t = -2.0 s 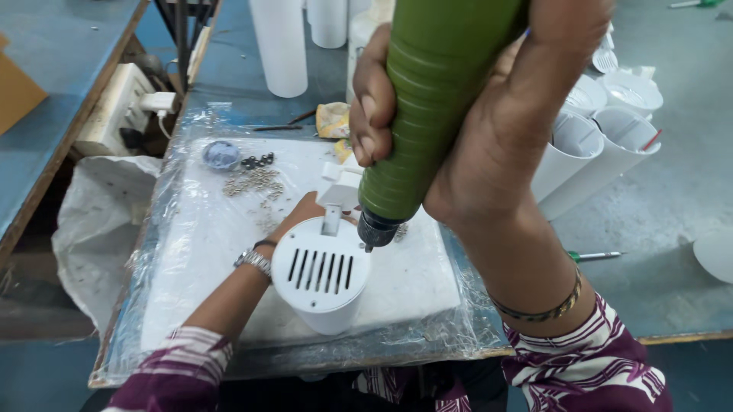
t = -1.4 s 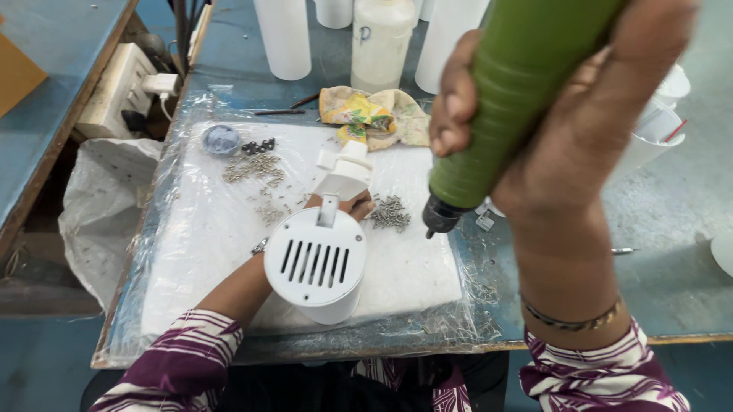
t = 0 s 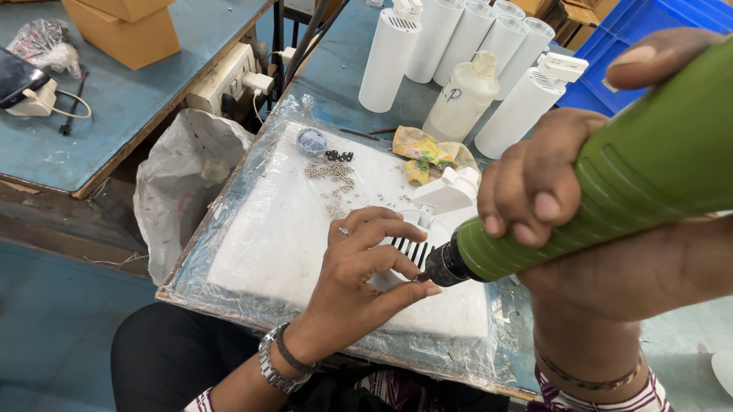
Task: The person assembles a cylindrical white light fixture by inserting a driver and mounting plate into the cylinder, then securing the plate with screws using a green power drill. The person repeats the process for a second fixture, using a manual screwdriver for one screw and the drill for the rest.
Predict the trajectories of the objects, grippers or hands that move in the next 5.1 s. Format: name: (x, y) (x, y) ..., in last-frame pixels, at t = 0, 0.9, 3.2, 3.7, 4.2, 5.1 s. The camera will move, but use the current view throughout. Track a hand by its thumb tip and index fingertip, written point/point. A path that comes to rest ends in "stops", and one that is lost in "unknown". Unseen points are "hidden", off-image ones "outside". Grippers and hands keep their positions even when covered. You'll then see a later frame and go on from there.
green power drill: (607, 183) (563, 142) hidden hidden hidden (659, 190)
left hand: (433, 295)/(412, 285) (436, 305)/(410, 276) outside outside/(316, 406) (285, 405)/(281, 398) (407, 274)/(404, 264)
right hand: outside/(572, 139) (684, 181)/(511, 79) unknown

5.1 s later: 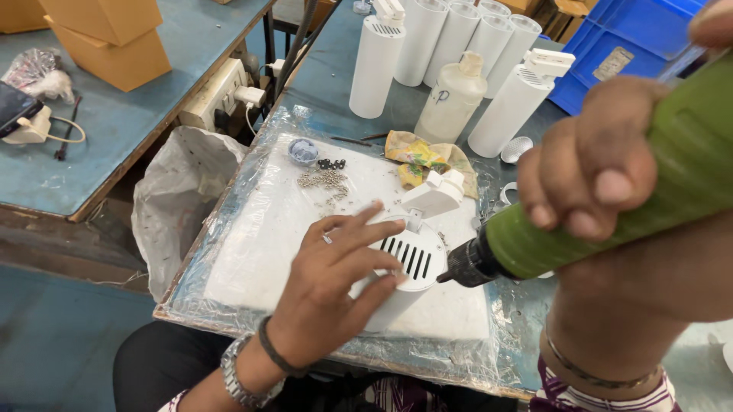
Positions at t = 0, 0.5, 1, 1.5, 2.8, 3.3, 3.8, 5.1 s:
green power drill: (630, 183) (594, 158) (581, 144) (550, 133) (581, 174) (569, 173) (548, 148) (544, 186)
white cylindrical light fixture with vented cap: (399, 275) (399, 275) (405, 275) (401, 274) (395, 270) (394, 269) (392, 271) (383, 274)
left hand: (398, 278)/(393, 269) (410, 291)/(391, 287) (423, 313)/(404, 278) (423, 302)/(398, 279) (415, 303)/(402, 286) (418, 304)/(399, 282) (417, 303)/(398, 282) (414, 314)/(396, 284)
right hand: (695, 143)/(639, 172) outside/(579, 124) outside/(560, 119) outside/(541, 112) outside/(556, 123) outside/(545, 132) outside/(534, 122) outside/(499, 186)

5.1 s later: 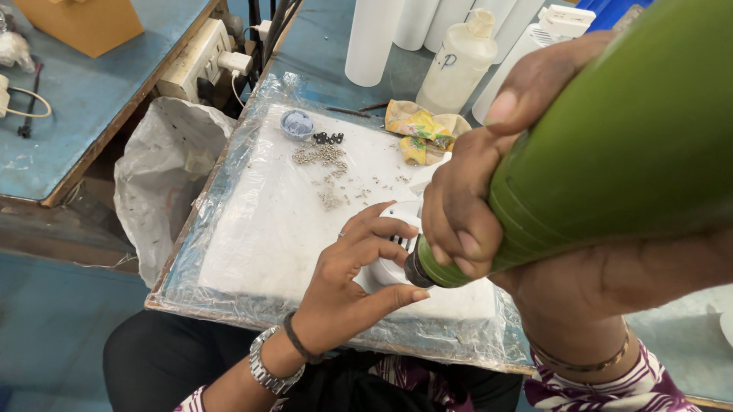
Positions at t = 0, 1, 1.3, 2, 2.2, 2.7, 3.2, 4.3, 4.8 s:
green power drill: (584, 172) (598, 114) (678, 115) (602, 31) (595, 29) (551, 13) (483, 32) (465, 53) (538, 8)
left hand: (423, 300)/(405, 269) (366, 228)/(363, 227) (336, 174)/(334, 175) (415, 229)/(382, 223) (415, 228)/(380, 223) (419, 241)/(395, 200) (417, 236)/(399, 208) (413, 238)/(389, 186) (400, 235)/(386, 189)
right hand: outside/(532, 172) (697, 106)/(558, 98) outside/(620, 100) outside/(554, 9) outside/(548, 1) outside/(495, 3) (637, 6)/outside (608, 19)/(418, 27) outside

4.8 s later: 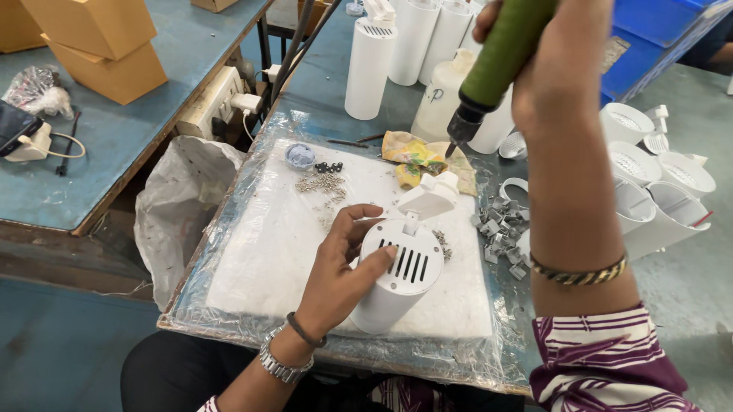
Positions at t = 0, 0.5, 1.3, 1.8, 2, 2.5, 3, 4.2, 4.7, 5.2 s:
green power drill: (502, 51) (450, 51) (450, 51) (450, 51) (450, 51) hidden hidden hidden hidden hidden
white cylindrical light fixture with vented cap: (395, 275) (397, 267) (391, 274) (359, 273) (337, 277) (732, 351) outside (693, 315) stops
white cylinder housing with wires: (630, 208) (630, 208) (630, 208) (630, 208) (630, 208) (630, 208) (630, 208) (598, 238) (583, 254) (384, 264)
left hand: (393, 256)/(379, 213) (419, 317)/(384, 223) (407, 324)/(381, 230) (335, 305)/(340, 262) (306, 287)/(321, 265) (348, 308)/(355, 313) (368, 318)/(361, 333) (378, 332)/(383, 334) (410, 323)/(408, 328) (400, 335)/(404, 345)
right hand: outside (451, 187)/(428, 178) (423, 288)/(408, 263) (364, 313)/(417, 236) (344, 339)/(399, 253) (600, 332)/(692, 337) (705, 297)/outside (580, 254)/(623, 239) (564, 293)/(627, 302) (405, 300)/(435, 290)

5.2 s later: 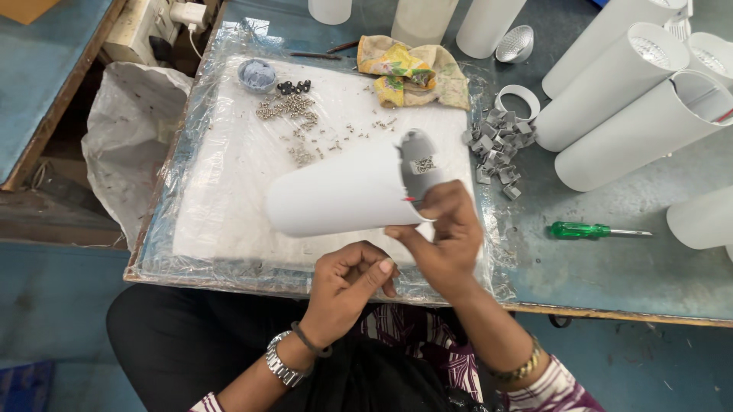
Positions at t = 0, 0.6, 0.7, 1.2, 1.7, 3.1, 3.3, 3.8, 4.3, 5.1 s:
white cylinder housing with wires: (353, 189) (303, 202) (302, 203) (302, 203) (302, 203) (340, 216) (343, 221) (349, 213) (313, 193) (297, 199)
left hand: (385, 263)/(391, 273) (381, 271)/(383, 281) (382, 269)/(382, 279) (394, 270)/(390, 271) (395, 270)/(395, 275) (323, 261)/(351, 189) (325, 264)/(358, 193) (333, 245)/(372, 184) (376, 257)/(395, 236) (361, 260)/(365, 262)
right hand: (389, 228)/(421, 214) (375, 205)/(382, 199) (393, 211)/(398, 200) (400, 264)/(395, 262) (408, 261)/(398, 262) (384, 227)/(409, 169) (385, 223)/(396, 192) (383, 235)/(393, 213) (388, 240)/(387, 232) (643, 190)/(640, 190)

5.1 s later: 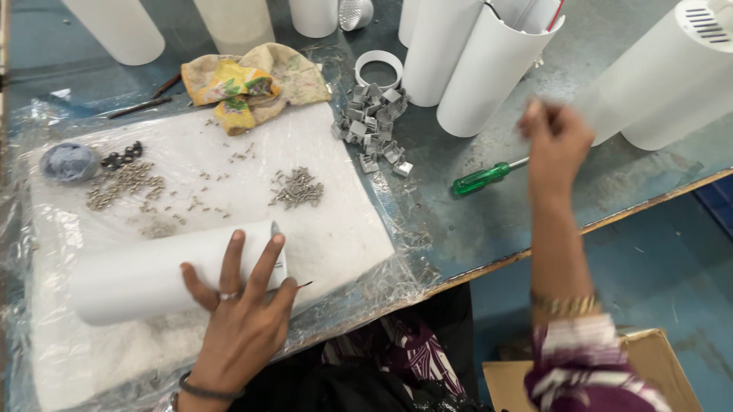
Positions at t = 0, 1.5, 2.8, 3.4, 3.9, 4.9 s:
white cylinder housing with wires: (178, 272) (192, 263) (195, 259) (198, 260) (181, 268) (204, 253)
driver with white vented mounting plate: hidden (611, 145) (341, 224) stops
green manual screwdriver: (493, 174) (493, 174) (493, 174) (493, 174) (493, 174) (415, 209)
left hand: (285, 296)/(288, 296) (300, 302)/(297, 300) (303, 303)/(295, 311) (299, 297)/(291, 306) (302, 308)/(291, 308) (306, 293)/(298, 301)
right hand: (521, 109)/(520, 110) (608, 166)/(640, 99) (339, 303)/(308, 255) (334, 300)/(312, 252) (495, 189)/(474, 160) (413, 215)/(484, 163)

